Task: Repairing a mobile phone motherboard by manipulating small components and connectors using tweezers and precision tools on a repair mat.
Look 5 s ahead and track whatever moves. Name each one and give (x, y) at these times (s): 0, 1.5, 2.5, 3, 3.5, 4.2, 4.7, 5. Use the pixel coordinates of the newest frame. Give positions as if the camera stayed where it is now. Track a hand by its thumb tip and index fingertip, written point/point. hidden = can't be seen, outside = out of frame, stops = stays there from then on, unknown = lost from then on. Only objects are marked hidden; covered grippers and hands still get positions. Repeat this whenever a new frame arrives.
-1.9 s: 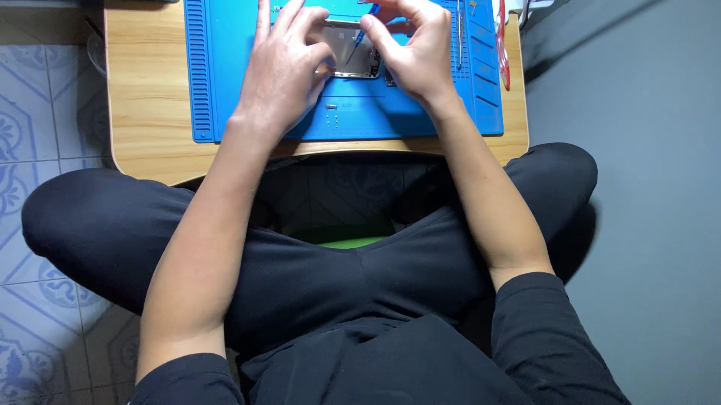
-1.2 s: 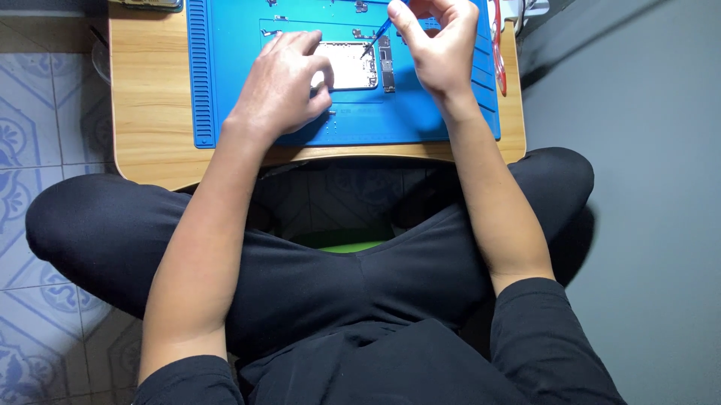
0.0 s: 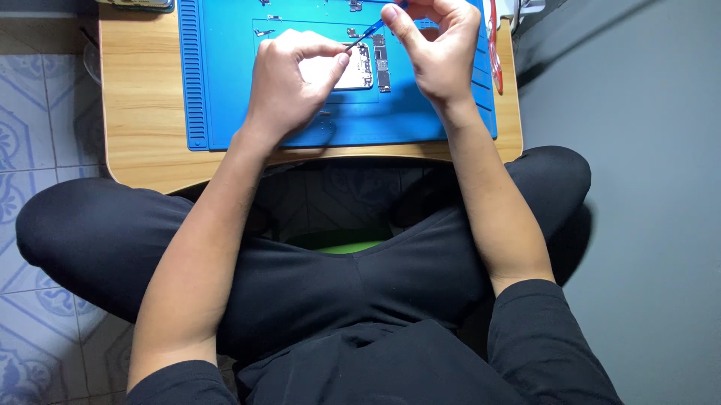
blue precision screwdriver: (377, 25) outside outside stops
metal tweezers: (450, 42) (450, 42) (450, 42) (459, 42) (446, 13) (424, 26) (411, 28) (409, 28)
left hand: (344, 56)/(343, 51) (330, 44)/(333, 35) (344, 56)/(341, 47) (359, 62)/(347, 59) (357, 64)/(349, 57) (353, 66)/(347, 52) (354, 71)/(351, 57) (355, 74)/(352, 62)
right hand: (386, 12)/outside outside (446, 17)/(454, 17) (457, 34)/(453, 32) (441, 16)/outside (401, 27)/(400, 29) (391, 28)/(391, 31) (389, 31)/(389, 33)

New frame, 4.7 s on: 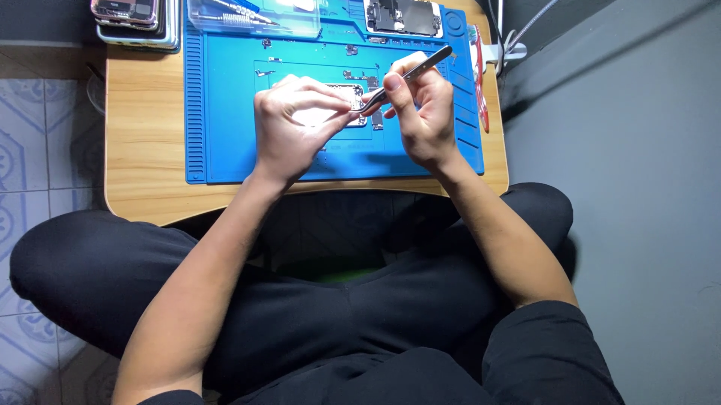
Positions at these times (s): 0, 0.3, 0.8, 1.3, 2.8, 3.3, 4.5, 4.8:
metal tweezers: (406, 79) (403, 79) (404, 79) (401, 80) (394, 98) stops
left hand: (352, 116)/(349, 104) (353, 118)/(350, 108) (358, 118)/(350, 111) (359, 119)/(352, 114) (340, 96)/(340, 96) stops
right hand: (387, 82)/(386, 82) (385, 83)/(385, 83) (384, 83)/(386, 82) (386, 83)/(381, 90) (363, 105)/(371, 93) (362, 102)/(368, 92) stops

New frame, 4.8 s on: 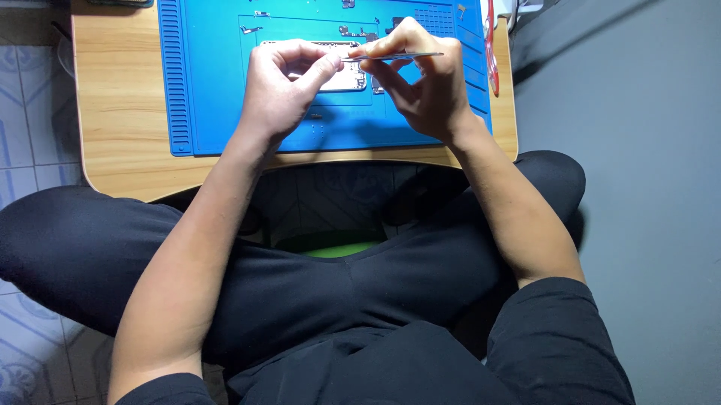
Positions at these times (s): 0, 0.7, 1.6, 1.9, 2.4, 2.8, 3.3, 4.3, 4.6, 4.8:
metal tweezers: (394, 56) (389, 53) outside outside outside outside outside (454, 22) (448, 27) (445, 29)
left hand: (337, 61)/(339, 60) (331, 62)/(336, 62) (305, 66)/(300, 62) (306, 67)/(299, 65) (307, 70)/(299, 62) (306, 70)/(299, 62) (317, 77)/(303, 60) (310, 89)/(316, 84) stops
right hand: (357, 66)/(370, 53) (352, 69)/(366, 48) outside outside outside outside outside (452, 18)/(452, 3) (448, 35)/(450, 4) (447, 38)/(449, 6)

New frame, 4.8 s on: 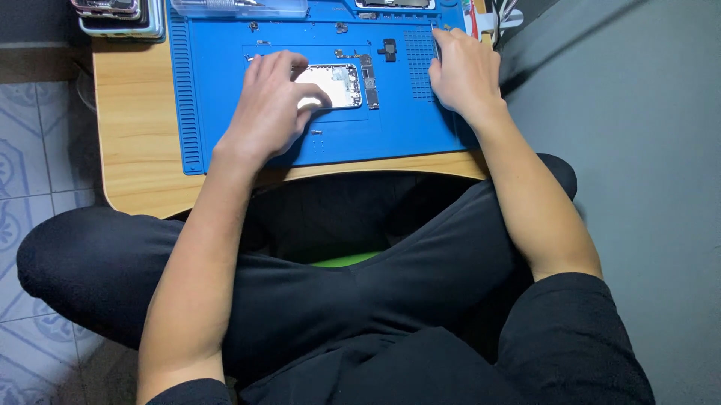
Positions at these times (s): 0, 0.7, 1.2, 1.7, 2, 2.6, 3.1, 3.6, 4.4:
blue precision screwdriver: hidden hidden hidden hidden hidden outside (275, 14) (356, 61) (335, 70)
left hand: (311, 114)/(324, 104) (314, 105)/(319, 100) (308, 104)/(313, 102) (303, 95)/(308, 93) (305, 94)/(304, 91) (305, 92)/(302, 93) (305, 93)/(304, 92) stops
right hand: (439, 57)/(440, 29) (381, 57)/(377, 50) (364, 71)/(355, 63) (365, 63)/(358, 57) (336, 26)/(335, 24) outside outside (350, 69)/(355, 35) (328, 87)/(340, 44)

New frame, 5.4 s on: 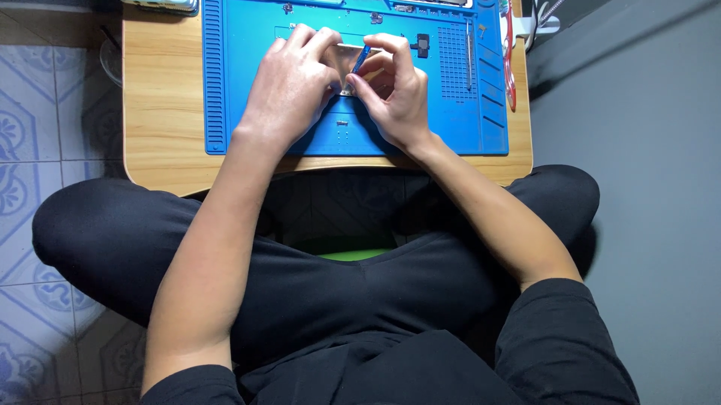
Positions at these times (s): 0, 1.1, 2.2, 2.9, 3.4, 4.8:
blue precision screwdriver: (358, 63) (356, 43) (351, 40) (351, 42) stops
right hand: (349, 78)/(367, 40) (344, 41)/(353, 29) (341, 46)/(342, 22) (340, 44)/(341, 25) stops

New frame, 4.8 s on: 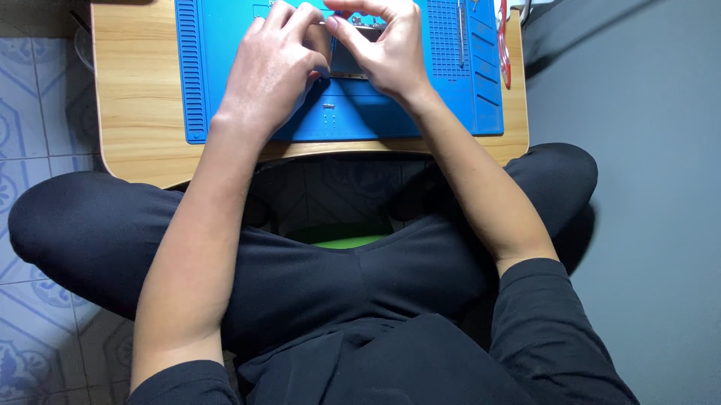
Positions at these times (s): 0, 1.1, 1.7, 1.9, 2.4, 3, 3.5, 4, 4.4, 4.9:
blue precision screwdriver: (335, 30) (333, 32) (335, 29) (336, 29) (345, 31) (354, 33) (368, 21) (397, 5) (365, 14) (380, 10)
left hand: (316, 71)/(320, 66) (316, 71)/(319, 64) (317, 70)/(320, 65) (314, 71)/(317, 64) (314, 72)/(317, 68) (299, 67)/(314, 42) (304, 80)/(309, 66) (301, 90)/(309, 87) (338, 58)/(336, 39) (328, 43)/(329, 36)
right hand: (325, 22)/(327, 5) (324, 27)/(324, 9) (329, 29)/(329, 7) (330, 37)/(327, 12) (340, 35)/(340, 5) (354, 26)/outside (371, 14)/outside outside (374, 10)/outside (390, 10)/outside

